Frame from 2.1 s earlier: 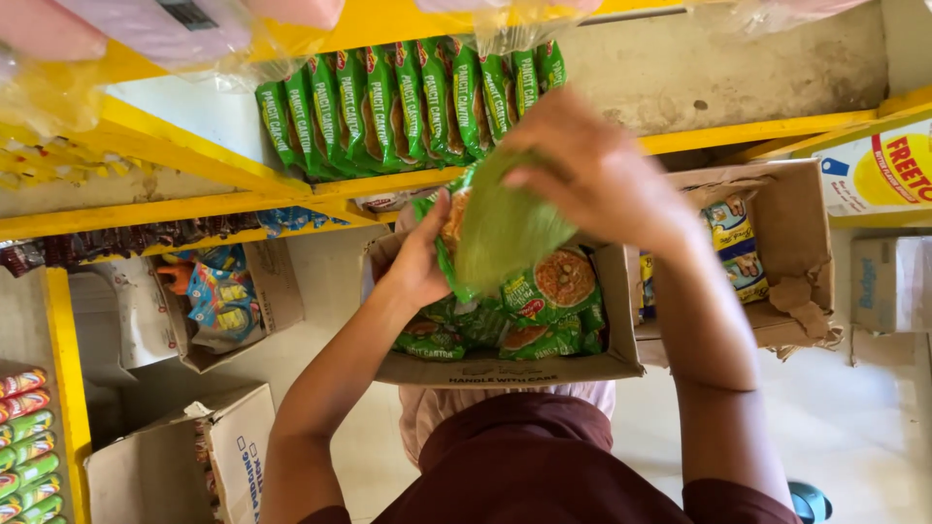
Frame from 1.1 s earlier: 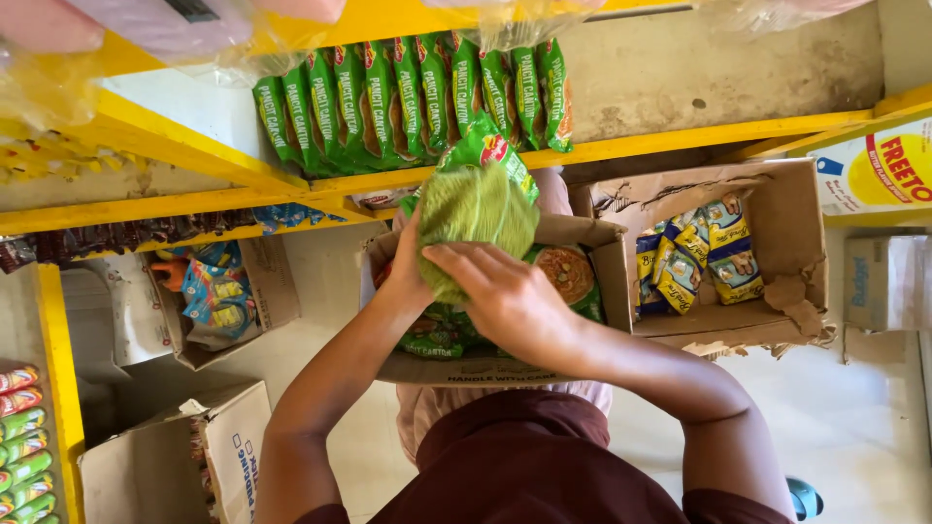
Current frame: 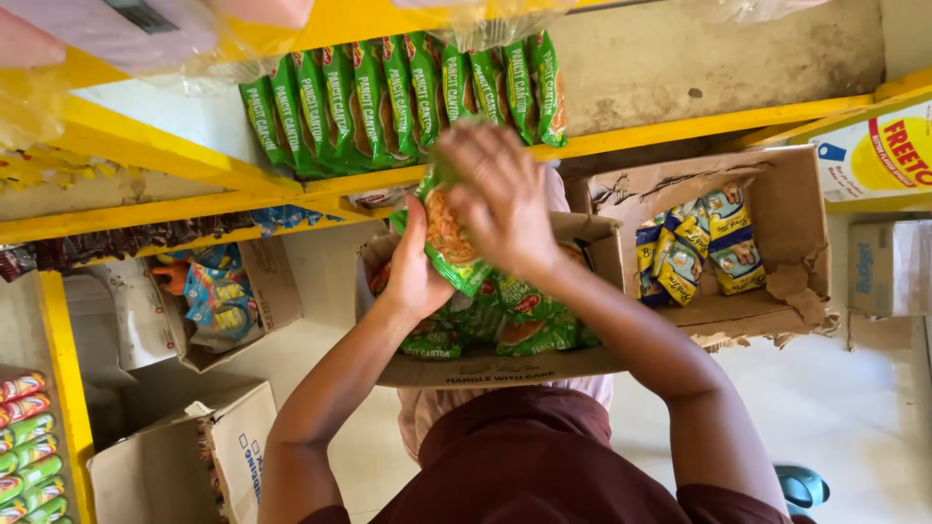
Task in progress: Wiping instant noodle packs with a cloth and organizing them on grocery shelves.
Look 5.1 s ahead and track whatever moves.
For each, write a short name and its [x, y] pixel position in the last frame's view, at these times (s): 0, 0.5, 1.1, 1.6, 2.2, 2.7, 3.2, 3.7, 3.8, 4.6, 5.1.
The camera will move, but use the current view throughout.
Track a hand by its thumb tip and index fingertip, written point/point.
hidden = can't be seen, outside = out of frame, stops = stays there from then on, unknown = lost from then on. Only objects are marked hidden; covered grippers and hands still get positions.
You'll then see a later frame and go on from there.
green instant noodle pack: [453, 229] [448, 232] [460, 222] [467, 231] [475, 230] [507, 274] [492, 261] [478, 245] [474, 238] [512, 187] [524, 193]
olive green cloth: [454, 157] [456, 173] [480, 165] [491, 167] [519, 171] [501, 173] [503, 206] [505, 196] [509, 189] [469, 241] [471, 248]
left hand: [402, 194]/[468, 183] [401, 203]/[460, 189] [404, 197]/[473, 183] [412, 214]/[485, 210] [417, 222]/[484, 218] [503, 288]/[503, 223] [497, 285]/[509, 270] [487, 269]/[486, 257] [488, 260]/[484, 260] [494, 273]/[502, 254] [498, 277]/[503, 230]
right hand: [452, 189]/[438, 134] [456, 201]/[448, 139] [485, 162]/[477, 111] [503, 169]/[488, 121] [532, 145]/[524, 105] [488, 187]/[498, 151] [493, 230]/[489, 192] [485, 225]/[492, 179] [489, 212]/[501, 174] [447, 262]/[445, 236] [441, 278]/[453, 251]

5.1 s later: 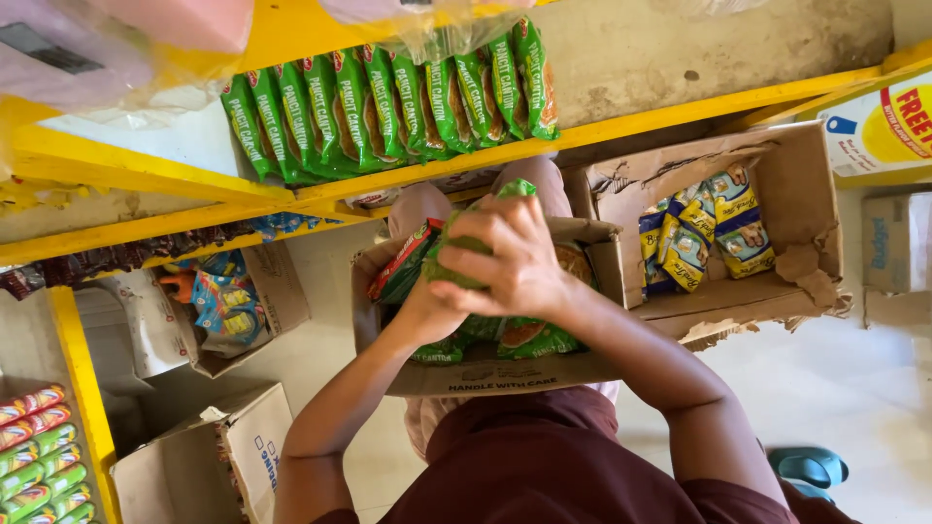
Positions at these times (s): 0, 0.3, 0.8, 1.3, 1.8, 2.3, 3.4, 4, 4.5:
green instant noodle pack: [513, 192] [475, 253] [474, 257] [462, 252] [458, 256] [466, 269] [425, 251] [455, 246] [461, 260]
olive green cloth: [459, 255] [506, 196] [493, 189] [487, 196] [483, 197] [495, 207] [438, 215] [521, 184] [529, 211]
left hand: [490, 279]/[493, 231] [495, 278]/[483, 205] [441, 223]/[480, 213] [404, 229]/[456, 204] [397, 207]/[455, 194] [430, 204]/[474, 186] [369, 226]/[428, 206] [373, 230]/[424, 180] [412, 236]/[447, 202]
right hand: [429, 287]/[441, 258] [505, 188]/[494, 160] [480, 206]/[485, 157] [462, 207]/[466, 181] [450, 217]/[463, 143] [471, 232]/[478, 198] [426, 243]/[418, 173] [503, 172]/[492, 142] [501, 213]/[489, 207]

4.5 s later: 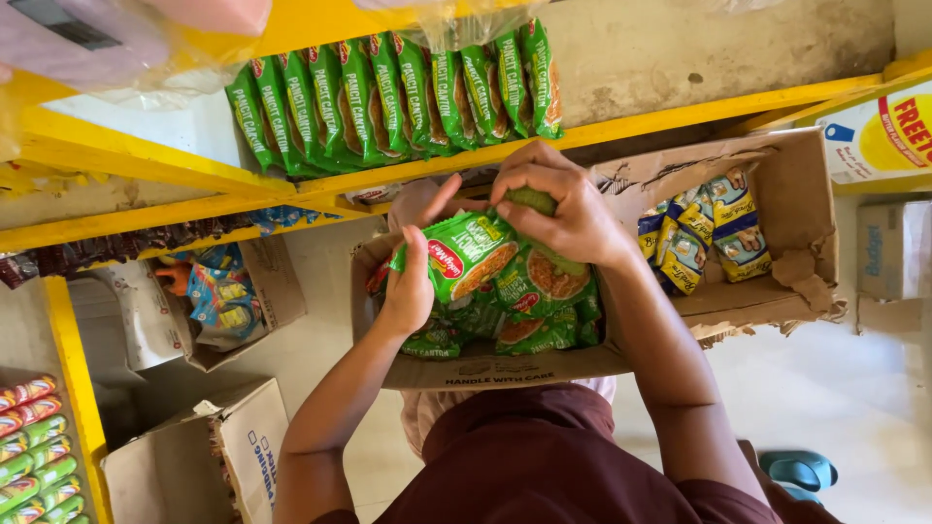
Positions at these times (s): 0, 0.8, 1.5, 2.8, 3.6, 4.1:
green instant noodle pack: [463, 253] [475, 185] [455, 237] [448, 226] [433, 208] [452, 211]
olive green cloth: [533, 205] [435, 254] [481, 188] [492, 167] [501, 191] [518, 160]
left hand: [415, 227]/[451, 195] [399, 232]/[454, 203] [408, 229]/[454, 170] [381, 213]/[426, 152] [339, 200]/[376, 142] [439, 217]/[455, 200]
right hand: [505, 207]/[493, 200] [424, 270]/[399, 204] [489, 166]/[489, 106] [492, 188]/[505, 126] [490, 158]/[482, 128] [522, 134]/[523, 107]

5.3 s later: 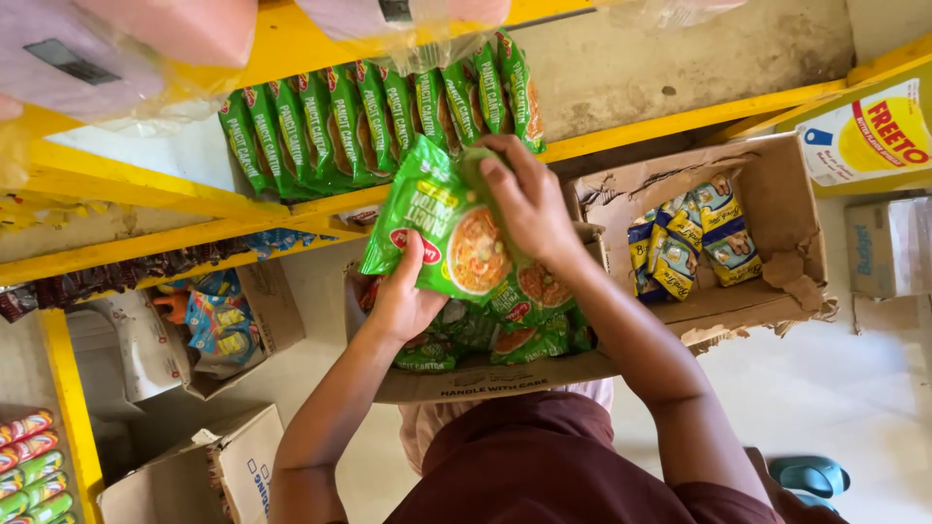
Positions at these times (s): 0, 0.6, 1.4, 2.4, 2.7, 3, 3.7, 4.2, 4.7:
green instant noodle pack: [441, 223] [434, 170] [411, 194] [424, 170] [434, 178] [430, 223] [433, 231] [445, 189] [445, 186]
olive green cloth: [482, 175] [522, 176] [501, 173] [415, 235] [413, 247] [434, 192] [460, 180] [425, 206] [407, 229]
left hand: [409, 229]/[456, 209] [373, 191]/[386, 153] [363, 189]/[419, 164] [341, 220]/[419, 172] [351, 213]/[432, 169] [388, 234]/[446, 196] [383, 206]/[415, 151] [353, 227]/[411, 161] [336, 234]/[390, 158]
right hand: [484, 165]/[471, 145] [461, 206]/[493, 136] [487, 175]/[493, 122] [418, 251]/[404, 206] [425, 275]/[408, 227] [442, 209]/[425, 155] [468, 180]/[456, 130] [408, 235]/[387, 206] [394, 264]/[374, 232]

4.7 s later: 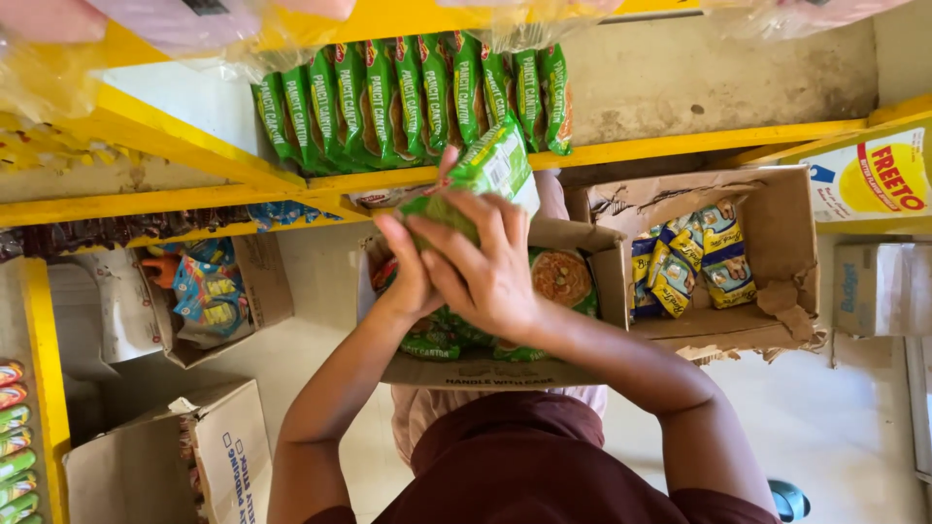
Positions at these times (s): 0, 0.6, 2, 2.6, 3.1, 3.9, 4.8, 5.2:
green instant noodle pack: [481, 180] [455, 211] [463, 209] [453, 236] [479, 249] [482, 227] [498, 230] [461, 242]
olive green cloth: [441, 218] [497, 170] [528, 165] [479, 201] [501, 188] [469, 255] [573, 167] [490, 222]
left hand: [367, 216]/[427, 146] [410, 197]/[432, 140] [398, 200]/[434, 148] [479, 281]/[491, 287] [475, 289]/[492, 284] [476, 295]/[500, 292] [487, 225]/[522, 240] [462, 231]/[499, 255]
right hand: [424, 252]/[408, 218] [508, 155]/[497, 102] [549, 139]/[536, 92] [457, 252]/[442, 213] [496, 222]/[471, 183] [448, 291]/[440, 244] [555, 150]/[565, 118] [459, 248]/[467, 188]

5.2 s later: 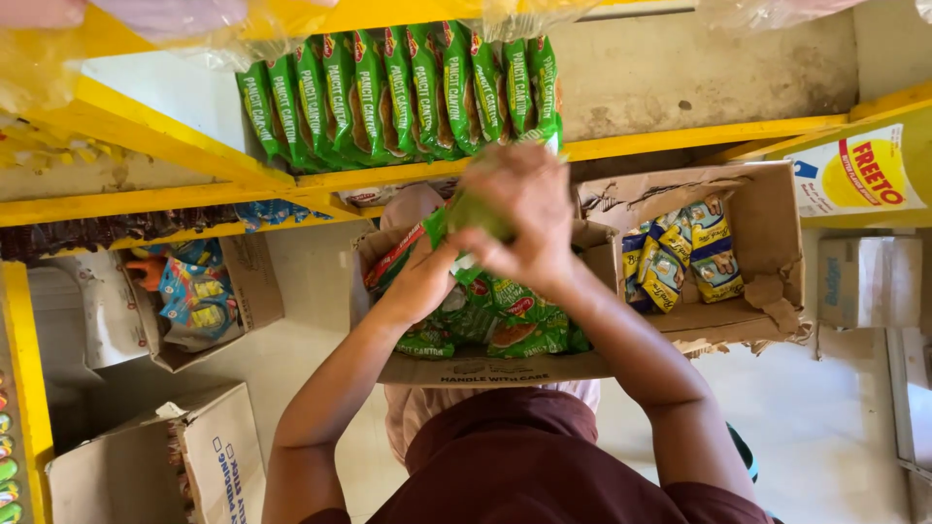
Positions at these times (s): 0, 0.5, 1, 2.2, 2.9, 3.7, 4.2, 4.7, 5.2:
green instant noodle pack: [451, 236] [460, 224] [489, 213] [506, 176] [483, 229] [488, 232] [459, 171] [459, 166] [470, 197]
olive green cloth: [481, 214] [504, 195] [550, 164] [508, 219] [518, 193] [545, 163] [447, 228] [449, 210] [517, 160]
left hand: [453, 224]/[490, 248] [448, 240]/[484, 255] [479, 236]/[491, 176] [469, 241]/[478, 176] [475, 237]/[507, 191] [447, 245]/[499, 206] [399, 183]/[443, 194] [402, 189]/[435, 206] [420, 212]/[473, 206]
right hand: [449, 241]/[458, 180] [477, 189]/[488, 153] [533, 149]/[554, 109] [476, 216]/[474, 192] [517, 206]/[503, 148] [554, 109]/[536, 107] [429, 231]/[435, 202] [444, 222]/[442, 188] [526, 127]/[522, 99]

